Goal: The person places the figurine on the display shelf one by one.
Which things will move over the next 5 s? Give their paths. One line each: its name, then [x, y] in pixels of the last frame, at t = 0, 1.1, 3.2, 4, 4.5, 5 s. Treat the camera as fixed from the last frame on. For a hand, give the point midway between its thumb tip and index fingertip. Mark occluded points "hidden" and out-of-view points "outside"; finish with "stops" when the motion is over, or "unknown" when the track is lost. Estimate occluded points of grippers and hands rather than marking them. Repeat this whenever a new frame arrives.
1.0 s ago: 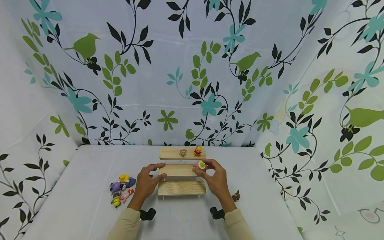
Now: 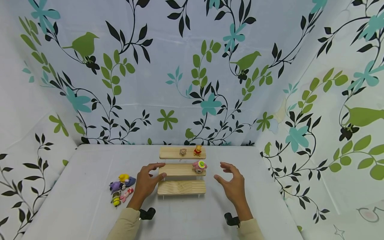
dark brown bear figurine: [236, 195] [236, 195] [237, 185] [233, 177] [220, 178] [209, 180]
right hand: [214, 169] [234, 183] [232, 183] [226, 176] [213, 178] [203, 179]

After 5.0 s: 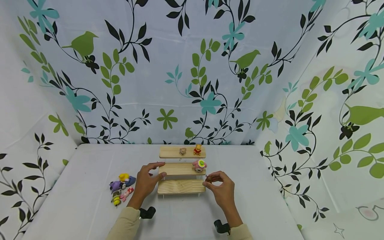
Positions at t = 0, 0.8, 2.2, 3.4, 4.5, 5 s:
dark brown bear figurine: [209, 179] [201, 182] stops
left hand: [163, 167] [163, 167] [163, 168] [163, 167] [140, 166] [125, 170]
right hand: [203, 178] [195, 182] [200, 179] [200, 169] stops

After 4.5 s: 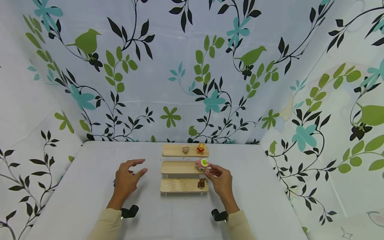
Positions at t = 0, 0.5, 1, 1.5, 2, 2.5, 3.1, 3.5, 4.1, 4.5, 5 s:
figurine with yellow hat: [127, 175] [127, 175] [127, 175] [127, 175] [127, 175] [127, 174] [133, 163] [142, 157] [156, 151] [165, 150] [169, 148]
left hand: [143, 164] [128, 167] [123, 172] [124, 173] [124, 172] [124, 171] [130, 161] [139, 156] [154, 151] [162, 149] [167, 149]

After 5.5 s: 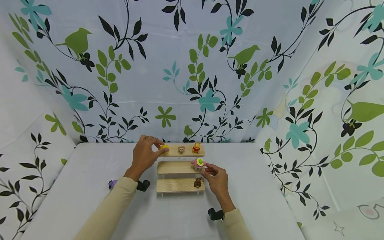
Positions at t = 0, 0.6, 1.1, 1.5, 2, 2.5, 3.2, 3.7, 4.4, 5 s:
blue-gray figurine: [129, 180] [129, 180] [129, 180] [129, 180] [129, 180] [129, 180] [133, 180] [135, 179] [140, 178] [141, 177]
left hand: [163, 148] [143, 148] [129, 154] [123, 163] [125, 170] [126, 175] [132, 178] [133, 177] [140, 178] [141, 178]

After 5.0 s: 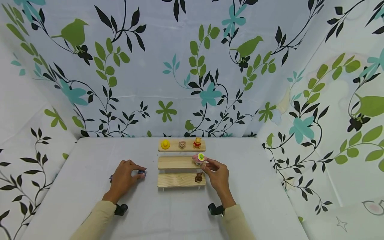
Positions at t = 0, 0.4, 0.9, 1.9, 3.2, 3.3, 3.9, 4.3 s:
blue-gray figurine: [142, 173] [142, 172] [143, 172] [146, 166] [174, 161] [176, 160] [182, 161] [182, 161]
left hand: [142, 173] [142, 170] [143, 171] [144, 165] [173, 159] [174, 159] [181, 160] [181, 159]

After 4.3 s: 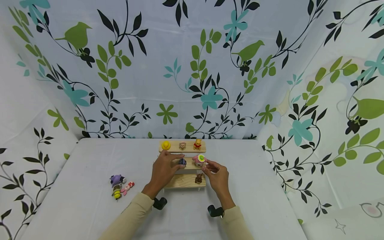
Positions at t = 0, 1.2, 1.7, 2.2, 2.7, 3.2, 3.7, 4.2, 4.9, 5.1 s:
purple and black figurine: [117, 180] [117, 180] [117, 180] [117, 180] [119, 180] [120, 179] [122, 180] [126, 178] [135, 168] [140, 165]
left hand: [181, 161] [141, 160] [119, 165] [114, 171] [116, 177] [120, 175] [121, 173] [125, 178] [132, 168] [137, 164]

